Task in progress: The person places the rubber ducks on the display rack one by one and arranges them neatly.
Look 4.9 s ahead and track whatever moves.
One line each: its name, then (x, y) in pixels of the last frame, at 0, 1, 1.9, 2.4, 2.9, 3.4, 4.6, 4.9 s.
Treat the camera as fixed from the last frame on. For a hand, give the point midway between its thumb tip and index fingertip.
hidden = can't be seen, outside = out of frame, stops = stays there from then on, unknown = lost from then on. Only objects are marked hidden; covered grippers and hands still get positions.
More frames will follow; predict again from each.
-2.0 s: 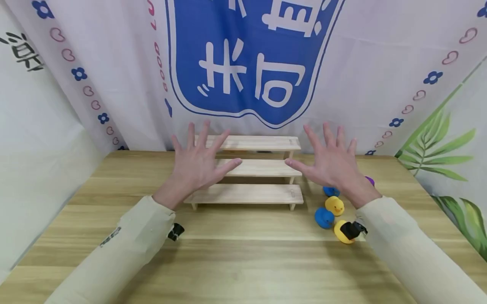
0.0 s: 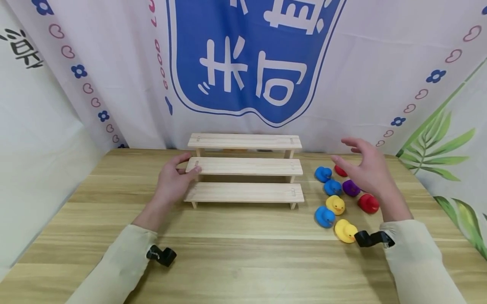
right hand: (329, 147) (347, 153) (345, 161) (342, 163) stops

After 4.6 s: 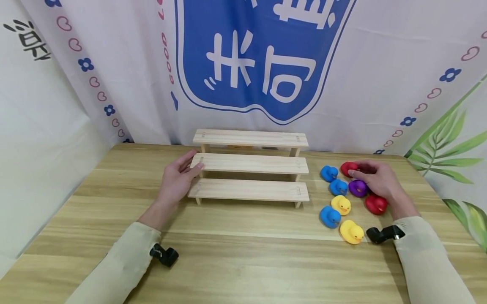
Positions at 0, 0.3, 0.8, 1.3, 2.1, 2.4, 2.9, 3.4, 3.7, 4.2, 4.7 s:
red rubber duck: (348, 169) (351, 169) (354, 162) (350, 154) (344, 150) (344, 149) (335, 148) (327, 143) (317, 140) (297, 137) (283, 134)
right hand: (344, 166) (345, 165) (348, 160) (344, 152) (337, 148) (336, 146) (328, 146) (319, 140) (308, 137) (288, 135) (274, 132)

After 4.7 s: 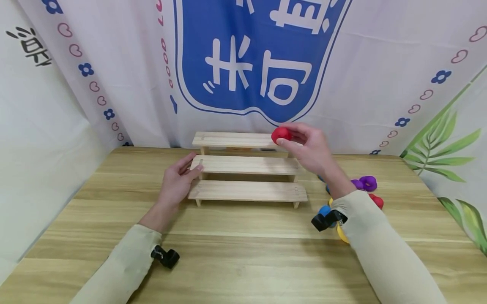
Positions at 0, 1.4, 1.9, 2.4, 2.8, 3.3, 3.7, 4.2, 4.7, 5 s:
red rubber duck: (281, 135) (245, 136) (243, 138) (233, 136) (228, 136) (223, 134) stops
right hand: (272, 134) (236, 133) (234, 135) (225, 132) (219, 132) (215, 130) (214, 131) (212, 132) (222, 133) (229, 133)

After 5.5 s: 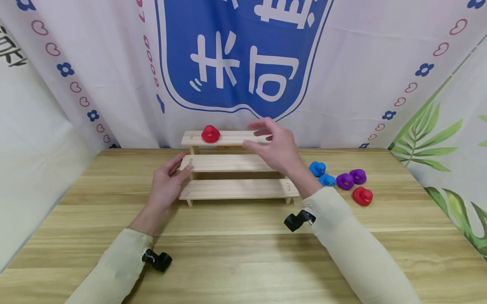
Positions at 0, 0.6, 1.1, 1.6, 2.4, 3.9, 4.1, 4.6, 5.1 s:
blue rubber duck: (317, 168) (317, 168) (317, 168) (317, 168) (317, 168) (315, 169) (315, 167) (319, 159) (320, 153)
right hand: (240, 134) (279, 135) (301, 138) (310, 144) (315, 155) (311, 166) (311, 164) (314, 156) (315, 148)

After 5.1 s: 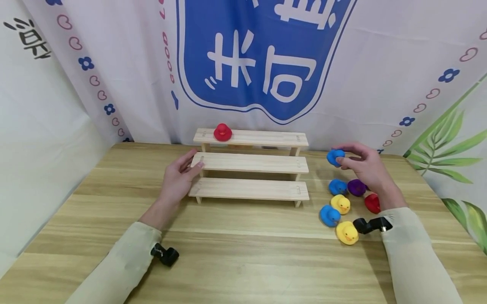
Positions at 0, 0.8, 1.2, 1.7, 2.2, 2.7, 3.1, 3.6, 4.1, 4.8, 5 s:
blue rubber duck: (336, 157) (331, 154) (330, 148) (326, 146) (316, 144) (302, 134) (293, 130) (280, 128) (268, 130) (258, 132) (258, 132)
right hand: (328, 151) (322, 150) (321, 144) (317, 144) (308, 142) (295, 132) (285, 129) (273, 128) (261, 128) (250, 131) (249, 130)

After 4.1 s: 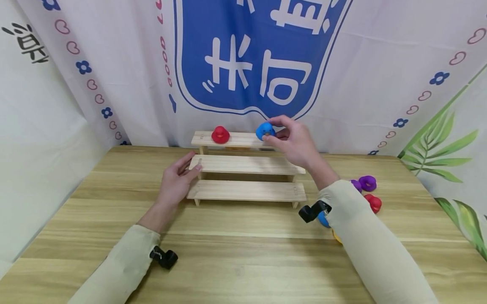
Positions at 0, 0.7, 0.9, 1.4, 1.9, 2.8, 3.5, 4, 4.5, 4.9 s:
blue rubber duck: (265, 132) (255, 134) stops
right hand: (258, 131) (247, 133) (247, 132) (246, 133) (246, 134) (263, 132) (289, 137) (308, 139) (328, 143) (342, 148)

